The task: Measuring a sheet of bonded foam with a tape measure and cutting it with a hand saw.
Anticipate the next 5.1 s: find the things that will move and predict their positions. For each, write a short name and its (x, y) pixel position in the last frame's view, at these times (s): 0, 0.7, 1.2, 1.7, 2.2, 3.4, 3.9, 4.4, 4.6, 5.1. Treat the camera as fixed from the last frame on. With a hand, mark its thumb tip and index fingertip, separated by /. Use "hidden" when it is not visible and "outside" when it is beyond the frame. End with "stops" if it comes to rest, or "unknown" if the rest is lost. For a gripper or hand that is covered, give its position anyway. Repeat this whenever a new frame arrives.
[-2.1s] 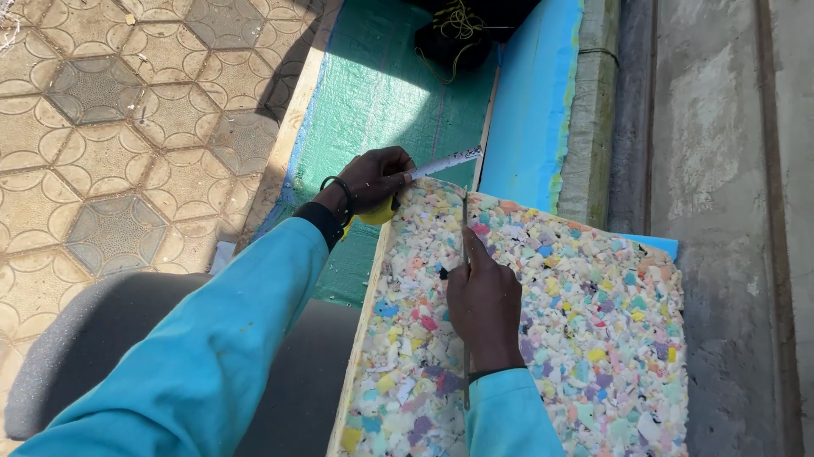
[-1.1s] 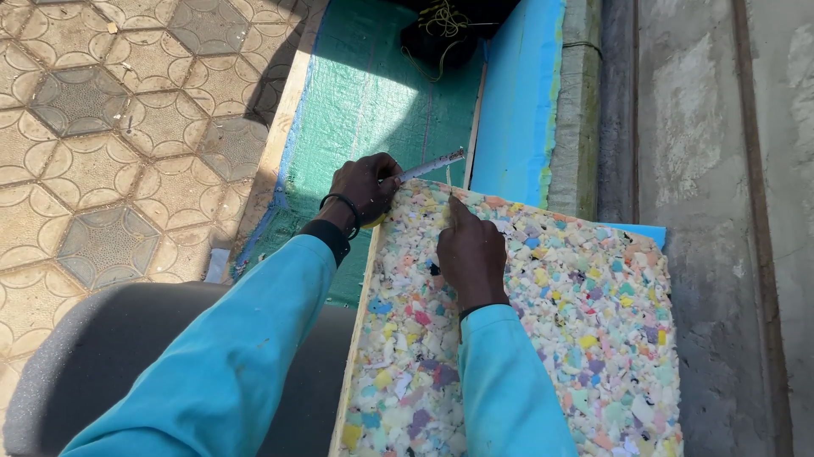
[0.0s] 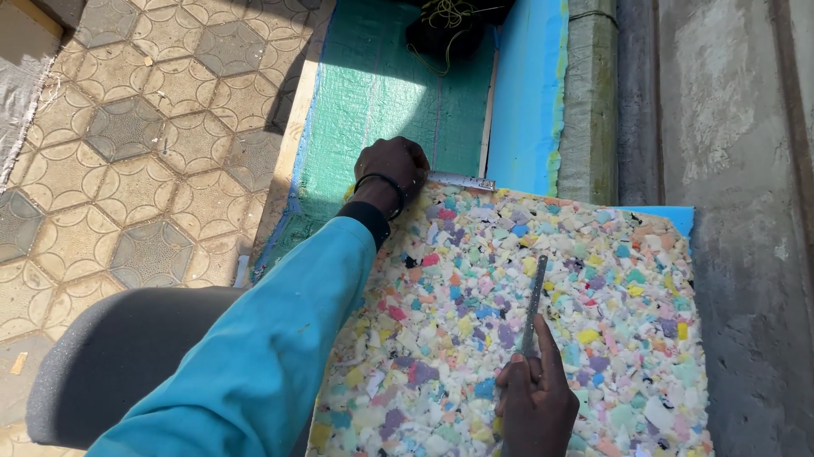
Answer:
yellow tape measure: (435, 179) (433, 183) (435, 182) (434, 180) (441, 171) (489, 195) (489, 195) (489, 195) (492, 185) (489, 183)
thin hacksaw blade: (530, 330) (509, 271) (499, 288) (503, 279) (550, 319) (574, 340) (565, 256) (560, 253) (576, 283) (580, 315)
left hand: (411, 172)/(427, 170) (414, 178)/(419, 175) (416, 177)/(420, 174) (417, 178)/(419, 176) (422, 173)/(429, 171) (466, 192)/(478, 191) (470, 190)/(474, 187) stops
right hand: (522, 355)/(543, 315) (507, 257)/(506, 220) (498, 269)/(493, 232) (495, 243)/(492, 216) (544, 346)/(554, 302) (571, 347)/(585, 307) (563, 243)/(554, 213) (558, 242)/(551, 217) (564, 256)/(556, 228) (582, 304)/(572, 265)

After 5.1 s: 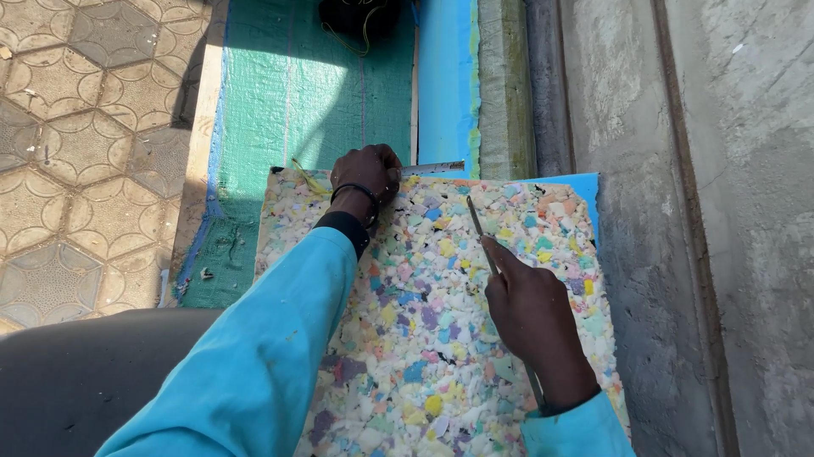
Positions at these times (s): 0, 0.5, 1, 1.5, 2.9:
yellow tape measure: (411, 169) (479, 185) (469, 183) stops
thin hacksaw blade: (501, 292) (561, 345) (562, 342) (566, 282) (556, 271)
left hand: (390, 175)/(393, 173) (455, 181)/(466, 179) (442, 180)/(455, 179) (450, 182)/(448, 170) (453, 181)/(455, 177)
right hand: (501, 282)/(491, 244) (557, 348)/(578, 312) (558, 350)/(582, 318) (566, 281)/(565, 243) (549, 237)/(537, 209)

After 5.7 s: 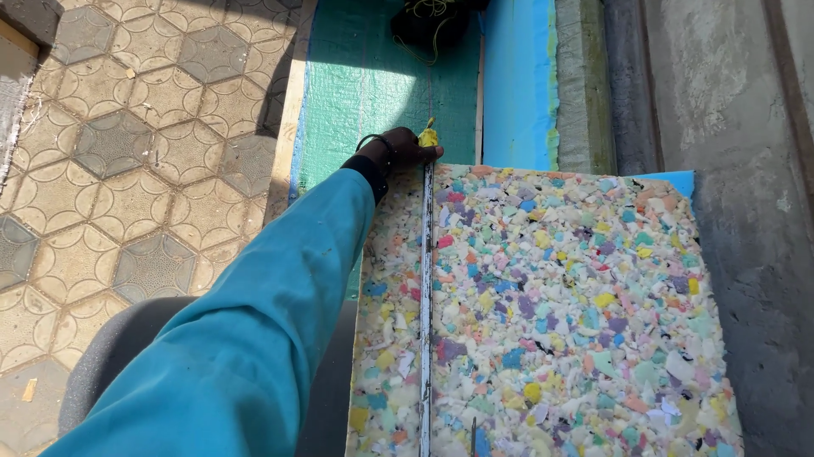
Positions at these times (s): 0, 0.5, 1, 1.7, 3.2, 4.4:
yellow tape measure: (427, 267) (436, 278) (433, 312) (421, 432) (424, 443) outside
left hand: (445, 150)/(419, 161) (449, 147)/(422, 137) (441, 253)/(435, 207) outside outside outside

